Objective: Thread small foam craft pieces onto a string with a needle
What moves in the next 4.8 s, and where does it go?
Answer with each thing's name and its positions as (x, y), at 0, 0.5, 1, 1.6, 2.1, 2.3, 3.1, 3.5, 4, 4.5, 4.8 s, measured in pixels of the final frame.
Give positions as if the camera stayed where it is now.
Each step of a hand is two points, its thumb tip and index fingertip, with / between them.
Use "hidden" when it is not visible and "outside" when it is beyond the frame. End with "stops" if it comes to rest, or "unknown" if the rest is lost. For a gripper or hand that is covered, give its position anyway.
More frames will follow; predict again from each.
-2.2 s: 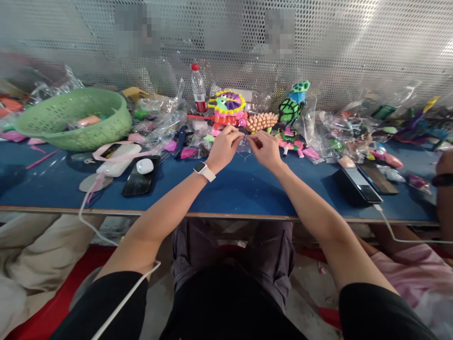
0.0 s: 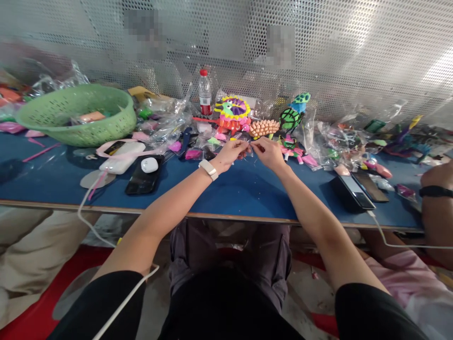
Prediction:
left hand: (250, 143)/(248, 150) (246, 148)/(248, 148) (248, 138)/(244, 147) (241, 141)/(244, 145) (244, 147)/(247, 149) (249, 148)/(247, 149) (251, 149)/(246, 148) (248, 137)/(247, 142) (248, 143)/(250, 145) (247, 144)/(246, 148) (250, 139)/(249, 145)
right hand: (251, 145)/(250, 150) (250, 146)/(251, 150) (250, 144)/(249, 149) (248, 146)/(249, 151) (249, 147)/(248, 150) (250, 144)/(249, 149) (251, 143)/(251, 148) (253, 139)/(253, 145) (253, 136)/(256, 145) (250, 139)/(251, 146) (253, 136)/(253, 146)

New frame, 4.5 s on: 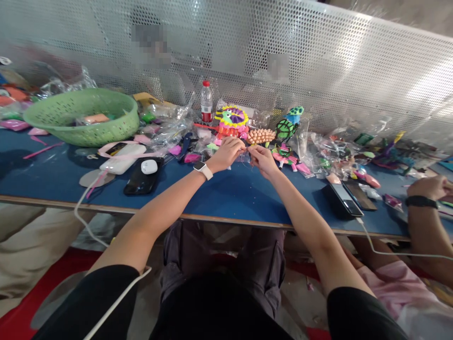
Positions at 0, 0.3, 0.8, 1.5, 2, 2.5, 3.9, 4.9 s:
left hand: (245, 150)/(243, 154) (247, 146)/(247, 151) (244, 149)/(246, 151) (243, 155)/(244, 155) (250, 144)/(241, 154) (244, 150)/(245, 150) (238, 157)/(243, 154) (244, 148)/(247, 149)

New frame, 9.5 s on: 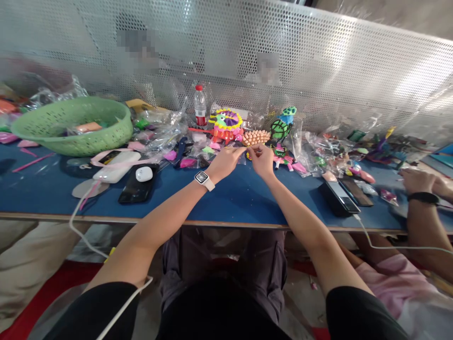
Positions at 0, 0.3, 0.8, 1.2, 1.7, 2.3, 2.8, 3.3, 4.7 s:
left hand: (238, 155)/(245, 153) (238, 152)/(243, 148) (239, 147)/(236, 147) (242, 153)/(241, 155) (242, 153)/(241, 153) (242, 152)/(242, 156) (246, 159)/(244, 160) (244, 151)/(241, 157) (241, 150)/(242, 153)

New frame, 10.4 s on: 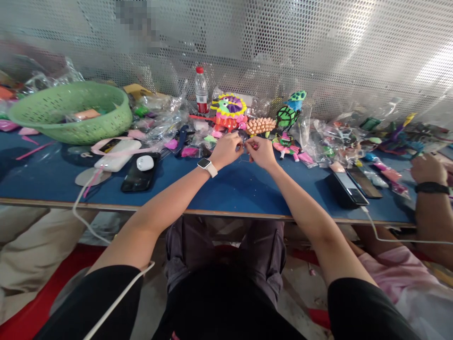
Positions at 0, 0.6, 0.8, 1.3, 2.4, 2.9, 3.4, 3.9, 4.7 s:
left hand: (241, 147)/(241, 151) (243, 145)/(242, 150) (243, 146)/(244, 150) (243, 146)/(242, 151) (252, 157)/(243, 162) (251, 158)/(244, 162) (249, 157)/(246, 159) (246, 150)/(245, 153) (244, 143)/(245, 144)
right hand: (242, 143)/(243, 148) (241, 142)/(246, 147) (242, 141)/(246, 146) (242, 144)/(246, 147) (247, 134)/(249, 139) (248, 134)/(249, 141) (249, 133)/(250, 139) (255, 130)/(255, 137) (243, 139)/(248, 142)

